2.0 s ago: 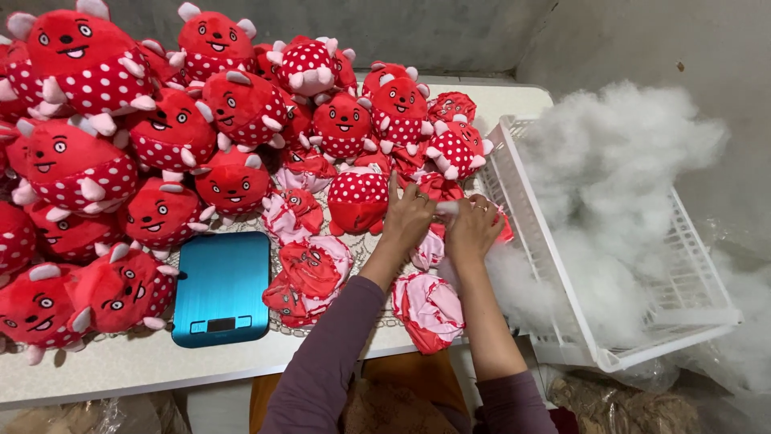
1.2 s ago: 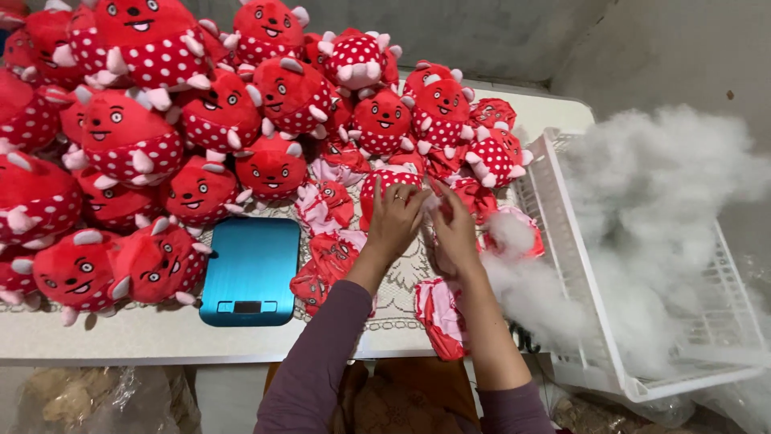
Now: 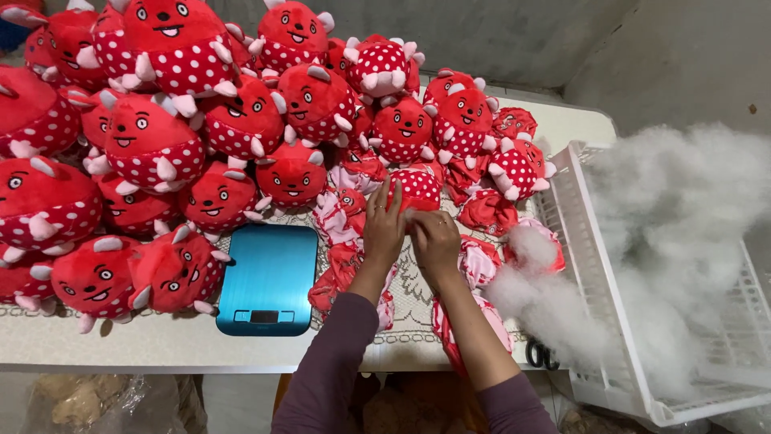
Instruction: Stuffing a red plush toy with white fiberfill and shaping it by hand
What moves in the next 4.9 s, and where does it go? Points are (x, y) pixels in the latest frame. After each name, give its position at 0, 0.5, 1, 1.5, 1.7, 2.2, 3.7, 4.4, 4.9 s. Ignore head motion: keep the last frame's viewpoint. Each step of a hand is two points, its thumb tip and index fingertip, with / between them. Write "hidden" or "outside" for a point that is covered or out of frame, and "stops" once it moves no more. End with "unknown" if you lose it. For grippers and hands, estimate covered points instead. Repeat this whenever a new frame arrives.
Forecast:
left hand: (404, 208)/(401, 181) (407, 212)/(405, 187) (411, 213)/(412, 185) (414, 214)/(416, 191) (413, 213)/(416, 190) (415, 213)/(417, 191) (401, 215)/(410, 184) (402, 215)/(408, 184) (407, 213)/(413, 195)
right hand: (413, 221)/(410, 217) (409, 192)/(404, 180) (418, 215)/(422, 192) (420, 194)/(416, 176) (422, 183)/(421, 180) (426, 214)/(425, 188) (418, 208)/(415, 186) (413, 217)/(408, 197) (420, 214)/(422, 192)

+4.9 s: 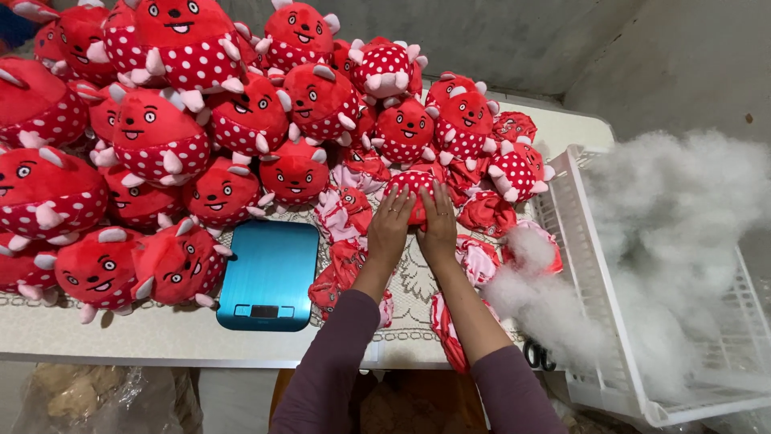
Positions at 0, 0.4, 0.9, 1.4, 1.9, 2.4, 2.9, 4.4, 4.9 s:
left hand: (407, 214)/(413, 195) (417, 218)/(411, 204) (427, 223)/(433, 205) (399, 211)/(410, 199) (398, 213)/(408, 207) (403, 214)/(412, 200) (413, 218)/(423, 203) (407, 218)/(411, 197) (400, 219)/(411, 198)
right hand: (420, 215)/(422, 192) (419, 216)/(421, 201) (427, 210)/(431, 208) (431, 219)/(427, 200) (407, 222)/(417, 199) (418, 218)/(423, 204) (421, 218)/(424, 210) (420, 212)/(431, 197) (413, 232)/(437, 195)

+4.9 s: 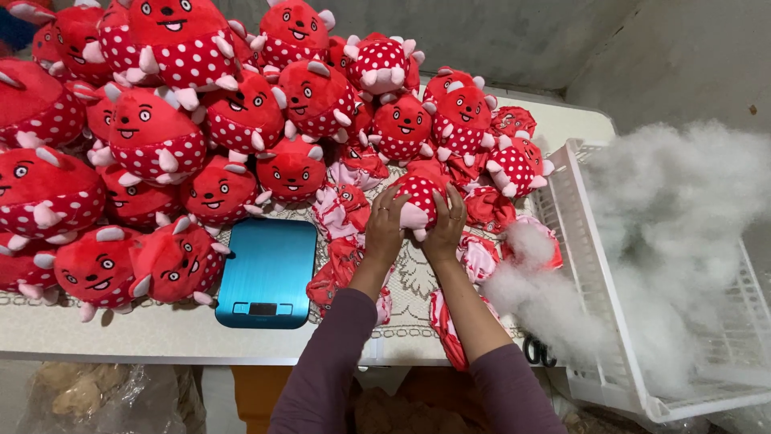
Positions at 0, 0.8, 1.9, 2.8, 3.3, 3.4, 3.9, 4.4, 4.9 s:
left hand: (399, 215)/(409, 194) (413, 227)/(426, 193) (417, 218)/(418, 193) (406, 219)/(417, 191) (412, 213)/(413, 192) (414, 213)/(416, 189) (409, 216)/(418, 197) (414, 210)/(414, 190) (413, 212)/(416, 199)
right hand: (411, 227)/(435, 190) (425, 210)/(427, 198) (427, 214)/(425, 202) (419, 211)/(423, 197) (433, 203)/(441, 186) (432, 207)/(432, 190) (422, 203)/(442, 183) (425, 210)/(438, 191) (424, 212)/(432, 192)

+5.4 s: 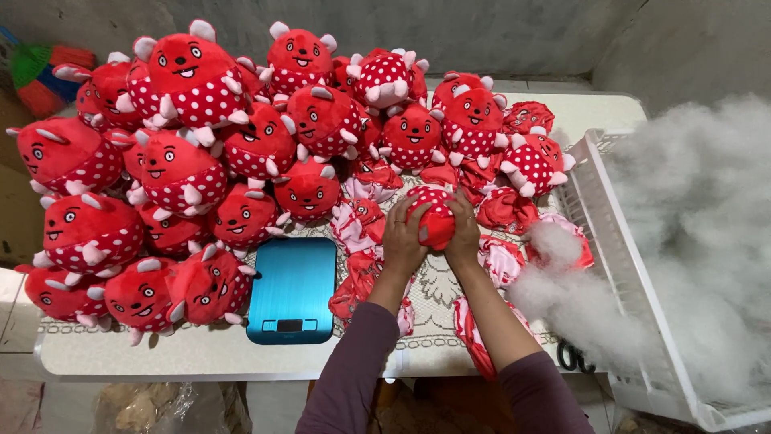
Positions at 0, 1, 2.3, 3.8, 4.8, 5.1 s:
red polka-dot plush toy: (430, 216) (431, 204) (428, 206) (421, 200) stops
round clump of white fiberfill: (554, 244) (542, 236) (479, 227) (531, 239) stops
small tuft of white fiberfill: hidden hidden (467, 223) (431, 201) (431, 215) hidden
left hand: (424, 226)/(430, 203) (453, 221)/(448, 217) (460, 216)/(459, 214) (418, 215)/(412, 194) (420, 216)/(420, 196) (431, 221)/(433, 201)
right hand: (438, 218)/(446, 201) (531, 248)/(548, 219) (480, 220)/(471, 207) (427, 213)/(420, 201) (428, 215)/(433, 201) (430, 195)/(426, 187)

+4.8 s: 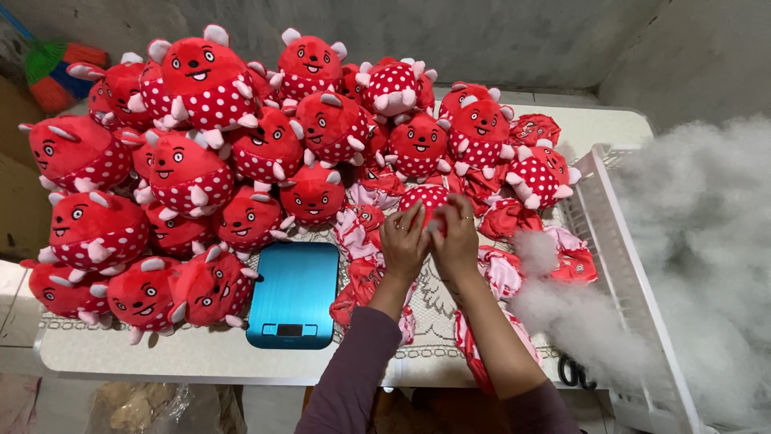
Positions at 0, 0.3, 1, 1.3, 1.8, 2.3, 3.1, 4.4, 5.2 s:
red polka-dot plush toy: (426, 210) (421, 213) (426, 209) (430, 213) (428, 217) (427, 218) (427, 218) (434, 225) (433, 217)
round clump of white fiberfill: (535, 253) (535, 253) (535, 253) (535, 253) (520, 243) (495, 231) (450, 210) (508, 239) (508, 239)
small tuft of white fiberfill: hidden hidden hidden hidden hidden hidden hidden (453, 219) (439, 230)
left hand: (424, 226)/(424, 206) (435, 231)/(438, 211) (440, 231)/(444, 211) (441, 231)/(443, 209) (454, 231)/(449, 199) (452, 219)/(450, 214) (441, 203)/(445, 191) (433, 244)/(439, 201) (431, 214)/(428, 195)
right hand: (432, 225)/(437, 211) (435, 205)/(431, 197) (449, 211)/(442, 211) (445, 233)/(441, 205) (526, 255)/(525, 232) (453, 222)/(449, 197) (454, 196)/(456, 197) (460, 222)/(457, 212) (438, 232)/(443, 227)

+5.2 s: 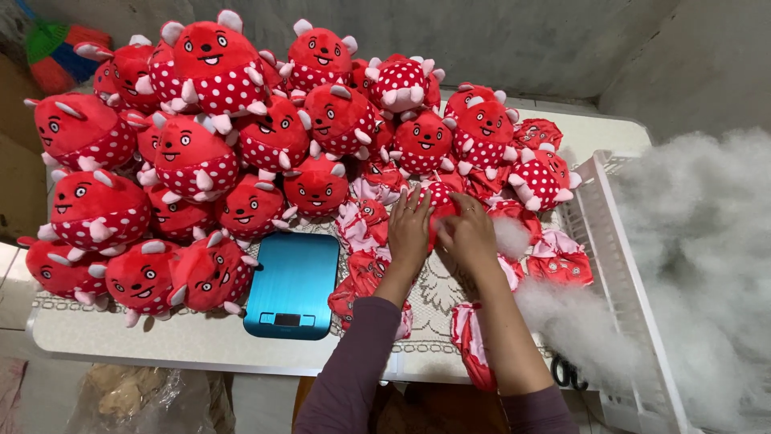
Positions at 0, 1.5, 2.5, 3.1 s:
red polka-dot plush toy: (435, 212) (426, 199) (431, 205) (431, 215)
left hand: (434, 209)/(431, 191) (439, 224)/(434, 199) (449, 219)/(446, 190) (493, 242)/(498, 224)
right hand: (439, 227)/(444, 223) (440, 198)/(443, 179) (471, 211)/(466, 195) (506, 243)/(507, 228)

